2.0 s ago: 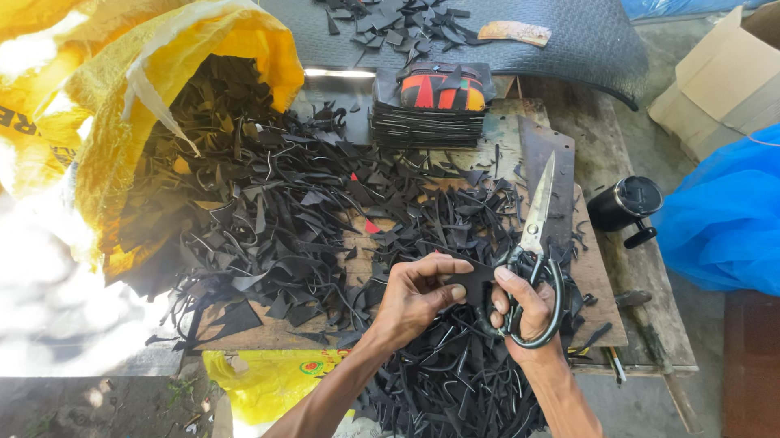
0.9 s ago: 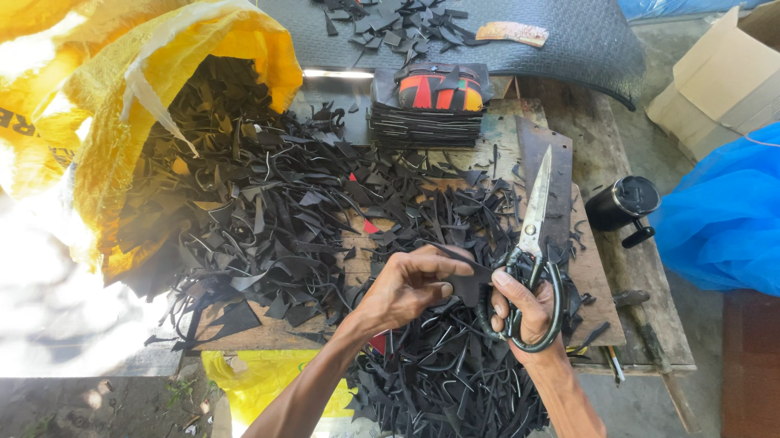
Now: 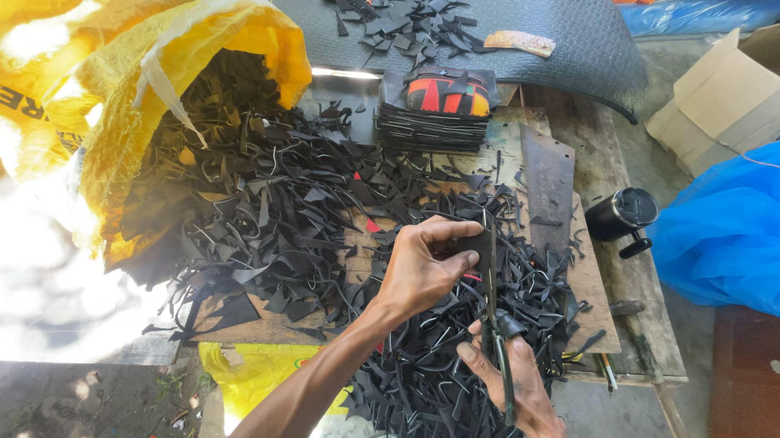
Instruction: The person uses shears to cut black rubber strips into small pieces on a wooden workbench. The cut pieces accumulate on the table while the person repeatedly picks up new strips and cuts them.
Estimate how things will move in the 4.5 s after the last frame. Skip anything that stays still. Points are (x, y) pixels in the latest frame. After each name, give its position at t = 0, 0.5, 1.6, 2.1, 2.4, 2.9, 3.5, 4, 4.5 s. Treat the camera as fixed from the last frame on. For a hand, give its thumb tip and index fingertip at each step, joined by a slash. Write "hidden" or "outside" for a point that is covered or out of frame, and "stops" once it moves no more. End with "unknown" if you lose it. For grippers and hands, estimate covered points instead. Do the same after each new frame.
large metal shears with dark handles: (492, 310) (494, 315) (502, 322) (481, 321) (484, 317) (486, 320) (488, 325) (487, 331) (485, 338)
left hand: (475, 256)/(482, 230) (478, 264)/(482, 240) (459, 253)/(469, 221) (460, 255)/(463, 218) (462, 257)/(466, 218) (463, 261)/(471, 220) (463, 265)/(469, 225) (464, 270)/(469, 230) (463, 272)/(467, 234)
right hand: (463, 349)/(475, 334) (476, 348)/(475, 351) (476, 357)/(475, 341) (453, 357)/(463, 342) (455, 352)/(466, 338) (461, 352)/(466, 346) (467, 350)/(470, 357) (475, 356)/(472, 362) (474, 357)/(480, 387)

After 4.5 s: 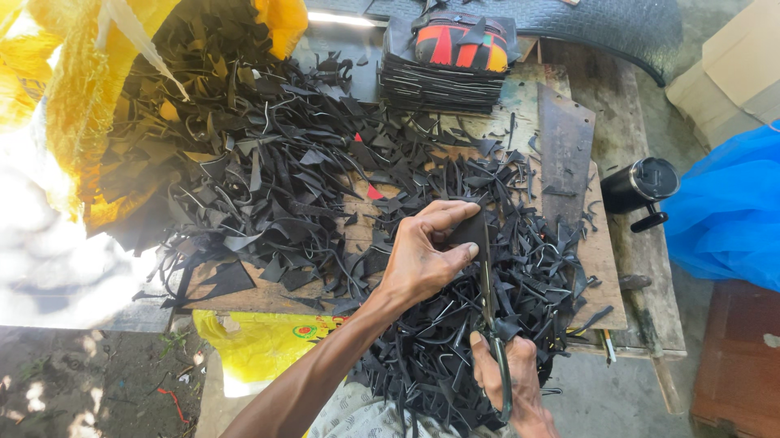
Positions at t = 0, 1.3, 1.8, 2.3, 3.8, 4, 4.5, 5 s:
large metal shears with dark handles: (489, 316) (497, 310) (495, 312) (496, 316) (496, 333) (493, 337) (512, 342) (519, 345)
black rubber piece: (470, 234) (482, 255) (484, 257) (487, 255) (474, 251) (473, 253) hidden hidden
left hand: (471, 250)/(478, 208) (480, 271)/(488, 238) (481, 271)/(489, 239) (487, 271)/(477, 227) (472, 262)/(476, 252) (470, 264)/(471, 255) (397, 311)/(405, 318) (408, 252)/(411, 245)
right hand: (476, 336)/(481, 365) (479, 328)/(478, 335) (480, 335)/(477, 345) (478, 332)/(480, 354) (480, 351)/(483, 361) (479, 355)/(483, 376) (491, 359)/(497, 372) (497, 354)/(500, 365)

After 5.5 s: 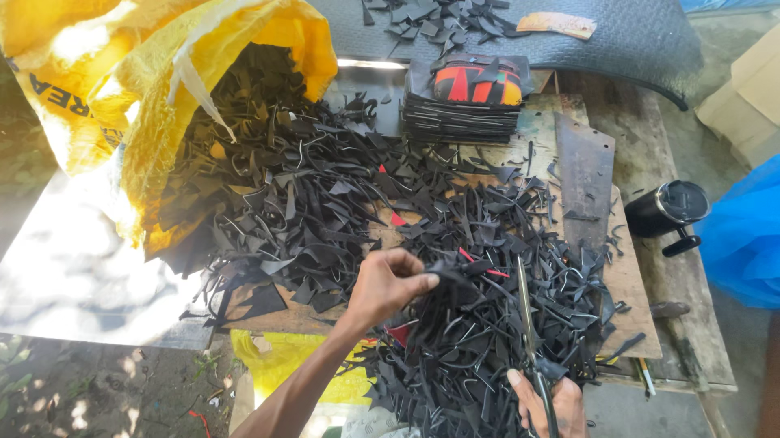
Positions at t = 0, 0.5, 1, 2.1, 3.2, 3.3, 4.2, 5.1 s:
large metal shears with dark handles: (531, 360) (541, 322) (526, 331) (516, 356) (550, 352) (556, 359) (509, 364) (514, 374)
rounded black rubber piece: (448, 275) (473, 278) (473, 269) (504, 292) (480, 265) (478, 264) (493, 276) (500, 285)
left hand: (429, 283)/(418, 277) (467, 288)/(460, 259) (465, 270)/(463, 253) (504, 301)/(493, 269) (474, 270)/(465, 250) (470, 272)/(456, 240) (486, 288)/(489, 264) (496, 297)/(499, 275)
right hand: (512, 373)/(521, 384) (517, 342)/(510, 350) (496, 353)/(500, 353) (493, 383)/(483, 374) (561, 376)/(520, 381) (574, 388)/(520, 392) (480, 397)/(491, 382) (493, 387)/(494, 401)

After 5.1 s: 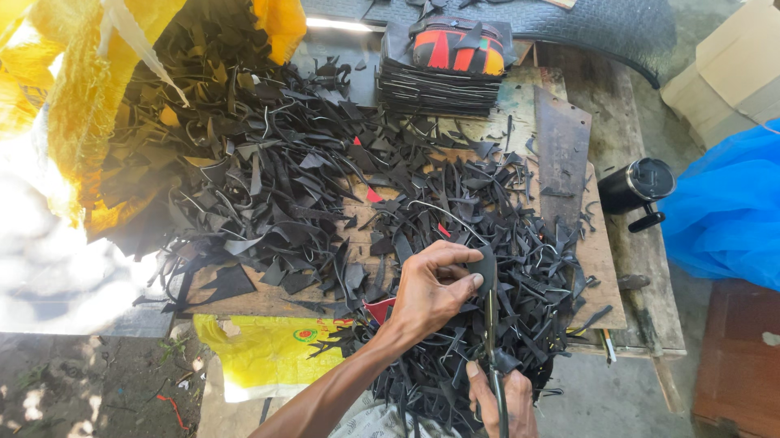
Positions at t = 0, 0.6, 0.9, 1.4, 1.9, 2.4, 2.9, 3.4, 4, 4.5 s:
large metal shears with dark handles: (492, 353) (491, 353) (490, 356) (489, 353) (500, 349) (518, 349) (517, 348) (521, 318) (538, 266) (481, 338)
rounded black rubber piece: (483, 268) (482, 270) (480, 271) (478, 275) (480, 288) hidden hidden hidden hidden hidden
black rubber piece: hidden hidden hidden hidden hidden hidden (427, 251) (455, 261) (454, 274) (464, 240)
left hand: (479, 280)/(482, 257) (478, 280)/(481, 254) (478, 282)/(481, 256) (475, 288)/(480, 262) (472, 301)/(468, 251) (408, 161)/(395, 146) (417, 254)/(413, 248) (450, 271)/(441, 238) (450, 282)/(452, 258) (465, 260)/(457, 220)
right hand: (472, 367)/(472, 379) (476, 374)/(473, 378) (473, 371)/(474, 381) (469, 366)/(474, 379) (481, 363)/(482, 384) (497, 365)/(500, 382) (495, 366)/(498, 383) (494, 337)/(492, 346) (496, 292)/(502, 294) (453, 375)/(464, 347)

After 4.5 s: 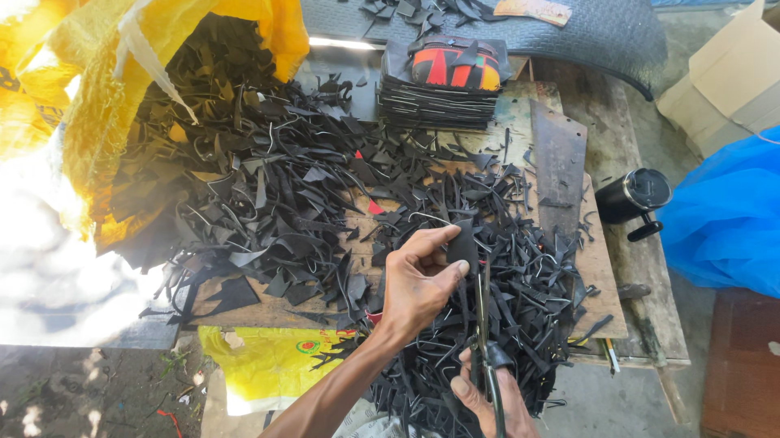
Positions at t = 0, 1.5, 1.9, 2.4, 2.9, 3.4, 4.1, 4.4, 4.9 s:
large metal shears with dark handles: (483, 347) (486, 340) (486, 341) (485, 348) (494, 334) (496, 341) (496, 345) (516, 339) (517, 346)
black rubber piece: (463, 249) (471, 256) (470, 256) (469, 261) (484, 278) (485, 285) (487, 281) (465, 298) hidden
left hand: (464, 269)/(456, 230) (470, 275)/(467, 235) (470, 275)/(467, 236) (469, 275)/(467, 242) (481, 291)/(485, 260) (484, 301)/(490, 270) (484, 299)/(475, 250) (452, 322)/(474, 289) (419, 212)/(423, 198)
right hand: (455, 384)/(465, 356) (471, 366)/(470, 362) (474, 364)/(470, 364) (469, 361)/(474, 386) (469, 357)/(473, 357) (481, 366)/(477, 368) (476, 357)/(477, 381) (498, 355)/(498, 381) (497, 359)/(497, 379)

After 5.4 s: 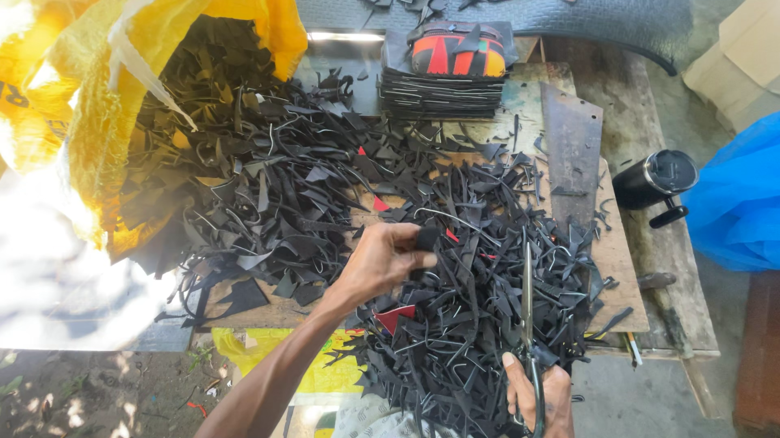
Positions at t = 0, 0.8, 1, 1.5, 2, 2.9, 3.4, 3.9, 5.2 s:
large metal shears with dark handles: (528, 343) (503, 338) (491, 341) (507, 345) (522, 351) (592, 345) (605, 359) (590, 355) (513, 283)
oblong black rubber piece: (427, 240) (450, 247) (454, 251) (446, 247) hidden hidden hidden hidden hidden
thin black rubber strip: hidden hidden hidden hidden hidden hidden hidden (525, 282) (481, 292)
left hand: (428, 263)/(431, 254) (444, 257)/(445, 236) (451, 262)/(447, 229) (448, 255)/(433, 212) (402, 167)/(390, 140) (529, 335)/(540, 257) (463, 300)/(461, 291) (514, 294)/(515, 275) (475, 289)/(477, 277)
right hand: (507, 358)/(509, 377) (475, 358)/(480, 365) (467, 365)/(473, 364) (485, 367)/(487, 377) (502, 367)/(515, 364) (564, 361)/(558, 368) (572, 368)/(572, 392) (558, 365)/(558, 386) (488, 320)/(488, 325)

